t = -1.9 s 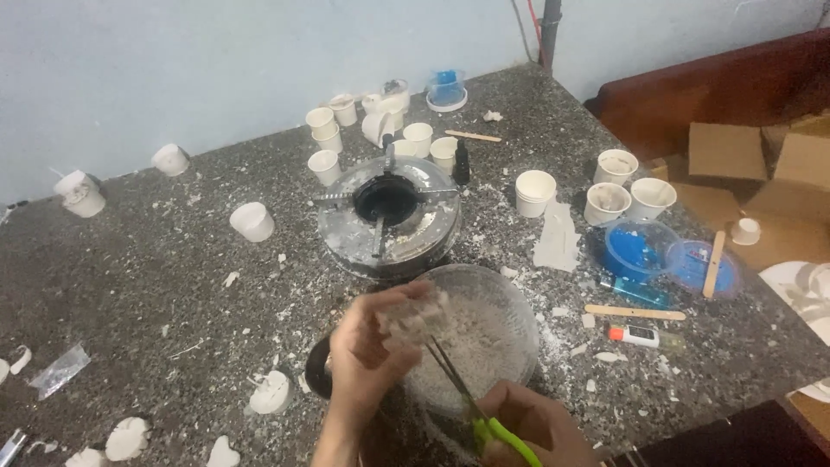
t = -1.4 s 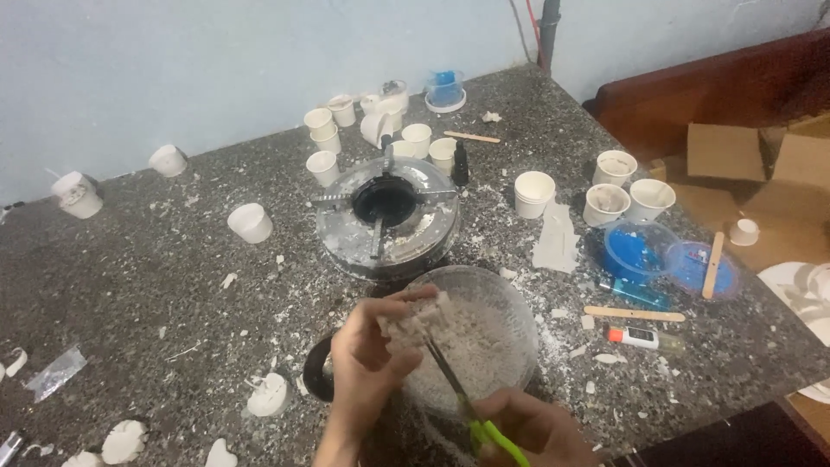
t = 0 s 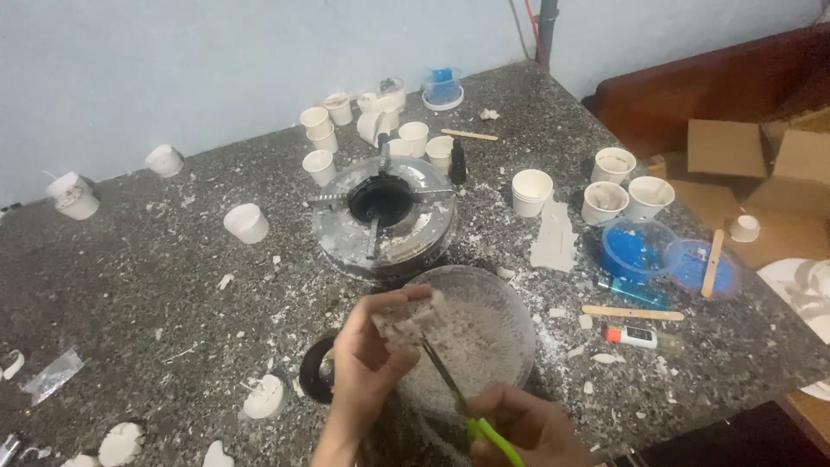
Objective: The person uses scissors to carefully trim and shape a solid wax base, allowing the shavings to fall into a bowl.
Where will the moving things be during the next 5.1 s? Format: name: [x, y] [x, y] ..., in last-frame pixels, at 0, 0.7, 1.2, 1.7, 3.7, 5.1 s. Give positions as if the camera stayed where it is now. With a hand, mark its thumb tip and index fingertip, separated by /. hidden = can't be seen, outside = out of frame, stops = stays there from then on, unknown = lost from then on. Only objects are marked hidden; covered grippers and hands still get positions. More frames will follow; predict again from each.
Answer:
off-white wax chunk: [410, 320] [396, 312] [407, 323] [393, 316] [397, 315] [410, 325]
green-handled scissors: [468, 414] [471, 414] [466, 414] [462, 413] [470, 397] [482, 413]
left hand: [421, 347]/[410, 300] [406, 336]/[377, 267] [412, 352]/[401, 287] [400, 352]/[380, 275] [407, 342]/[382, 285] [416, 353]/[410, 307]
right hand: [469, 444]/[463, 415] [466, 435]/[471, 423] [473, 443]/[471, 414] [456, 447]/[458, 415] [504, 399]/[453, 413] [475, 454]/[476, 421]

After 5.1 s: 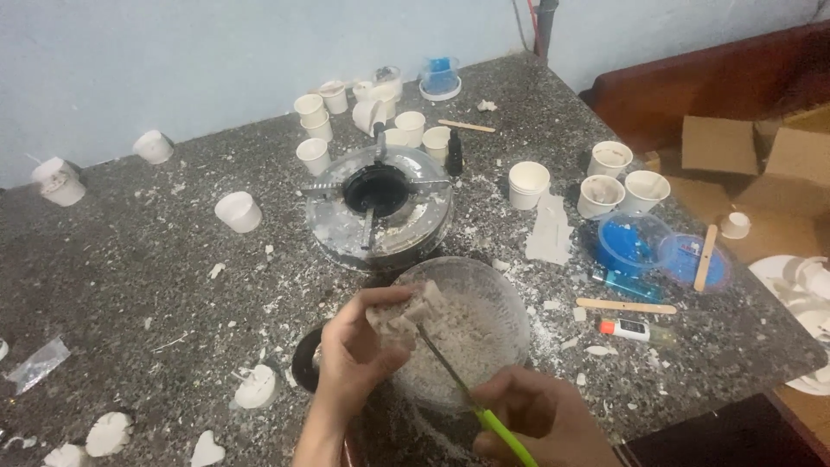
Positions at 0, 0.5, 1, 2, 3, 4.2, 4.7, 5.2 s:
off-white wax chunk: [406, 315] [392, 302] [390, 297] [392, 298] [390, 295] [406, 306] [397, 306] [393, 301]
green-handled scissors: [476, 403] [474, 383] [471, 404] [464, 380] [456, 369] [465, 379] [487, 371] [472, 369]
left hand: [411, 343]/[406, 297] [406, 336]/[391, 280] [382, 324]/[385, 273] [399, 326]/[393, 277] [400, 317]/[380, 279] [417, 332]/[412, 295] [402, 334]/[398, 292] [370, 305]/[389, 275]
right hand: [469, 444]/[470, 412] [508, 379]/[458, 399] [463, 430]/[472, 411] [499, 389]/[447, 389] [459, 397]/[463, 355] [457, 424]/[468, 367] [498, 388]/[466, 377] [487, 410]/[472, 357]

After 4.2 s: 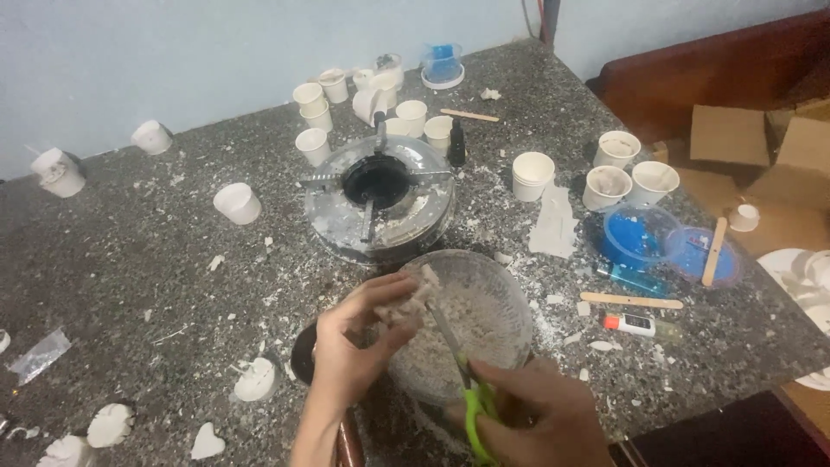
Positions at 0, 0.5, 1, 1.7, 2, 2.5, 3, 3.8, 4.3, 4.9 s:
off-white wax chunk: [407, 300] [398, 300] [394, 295] [383, 296] [372, 283] [330, 291] [352, 295] [353, 300] [322, 293] [349, 293]
green-handled scissors: [467, 374] [489, 365] [474, 363] [507, 345] [515, 342] [486, 378] [486, 381] [465, 380] [477, 375] [463, 392]
left hand: [418, 326]/[413, 288] [403, 328]/[398, 285] [370, 299]/[390, 268] [337, 271]/[392, 258] [377, 302]/[375, 261] [349, 311]/[327, 286] [365, 314]/[330, 270] [341, 293]/[345, 239] [317, 277]/[331, 238] [336, 287]/[362, 237]
right hand: [458, 419]/[470, 361] [500, 383]/[468, 371] [489, 405]/[474, 352] [503, 322]/[490, 345] [522, 358]/[496, 344] [503, 388]/[473, 393] [500, 385]/[473, 394] [461, 427]/[476, 370] [469, 409]/[481, 360] [462, 391]/[466, 403]

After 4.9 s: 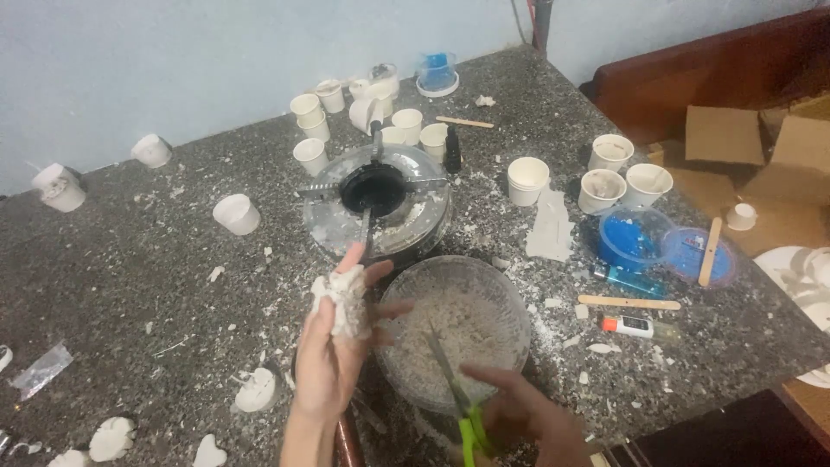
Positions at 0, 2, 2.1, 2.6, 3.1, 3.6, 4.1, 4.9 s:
off-white wax chunk: [342, 302] [396, 326] [397, 326] [392, 334] [378, 330] [384, 312] [394, 308] [383, 315]
green-handled scissors: [460, 398] [440, 420] [441, 422] [443, 428] [449, 413] [455, 399] [436, 403] [445, 403]
left hand: [329, 297]/[355, 246] [410, 310]/[410, 283] [381, 316]/[420, 304] [364, 313]/[410, 314] [369, 318]/[398, 311] [358, 298]/[394, 277] [418, 324]/[414, 290] [400, 334]/[384, 285]
right hand: [459, 397]/[464, 409] outside/[437, 399] outside/[441, 401] [444, 456]/[418, 432] unknown

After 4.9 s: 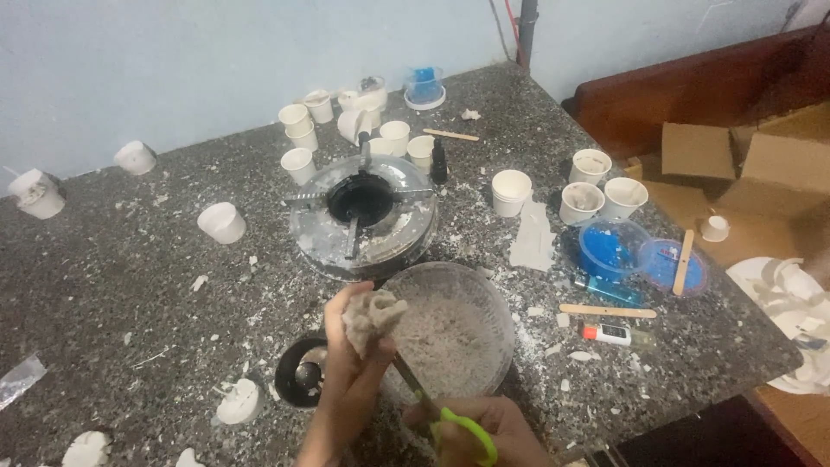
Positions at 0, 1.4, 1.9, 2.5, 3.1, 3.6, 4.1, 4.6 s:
green-handled scissors: [432, 410] [429, 414] [429, 407] [435, 405] [435, 408] [437, 392] [434, 395] [444, 406]
left hand: [388, 339]/[372, 291] [393, 337]/[374, 284] [396, 334]/[365, 279] [391, 367]/[360, 273] [406, 345]/[372, 284] [416, 368]/[358, 271] [397, 365]/[337, 262] [419, 365]/[372, 282]
right hand: [430, 421]/[410, 421] [423, 438]/[420, 395] [426, 421]/[401, 412] [421, 427]/[405, 404] [421, 433]/[413, 405] [433, 408]/[403, 400] [441, 437]/[432, 387] [467, 437]/[441, 389]

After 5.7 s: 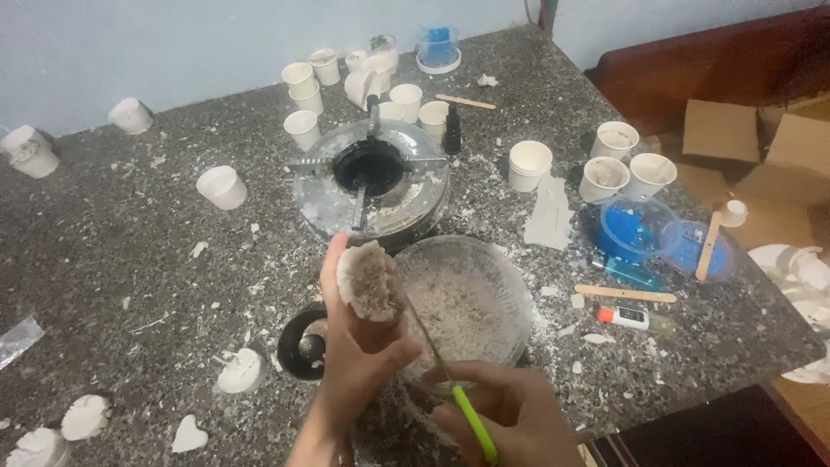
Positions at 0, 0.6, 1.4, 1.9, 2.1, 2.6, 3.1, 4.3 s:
off-white wax chunk: [368, 280] [371, 272] [395, 288] [398, 303] [394, 308] [384, 303] [404, 305] [394, 300]
green-handled scissors: [453, 384] [459, 367] [457, 374] [464, 385] [468, 385] [462, 374] [458, 382] [459, 367]
left hand: [419, 342]/[343, 235] [353, 276]/[357, 218] [384, 293]/[387, 242] [395, 317]/[402, 276] [382, 315]/[393, 274] [366, 306]/[387, 267] [397, 310]/[410, 278] [376, 307]/[391, 272]
right hand: [432, 409]/[419, 388] [451, 414]/[461, 362] [439, 411]/[452, 381] [451, 418]/[455, 396] [462, 413]/[460, 399] [490, 377]/[446, 398] [437, 429]/[457, 397] [469, 380]/[445, 383]

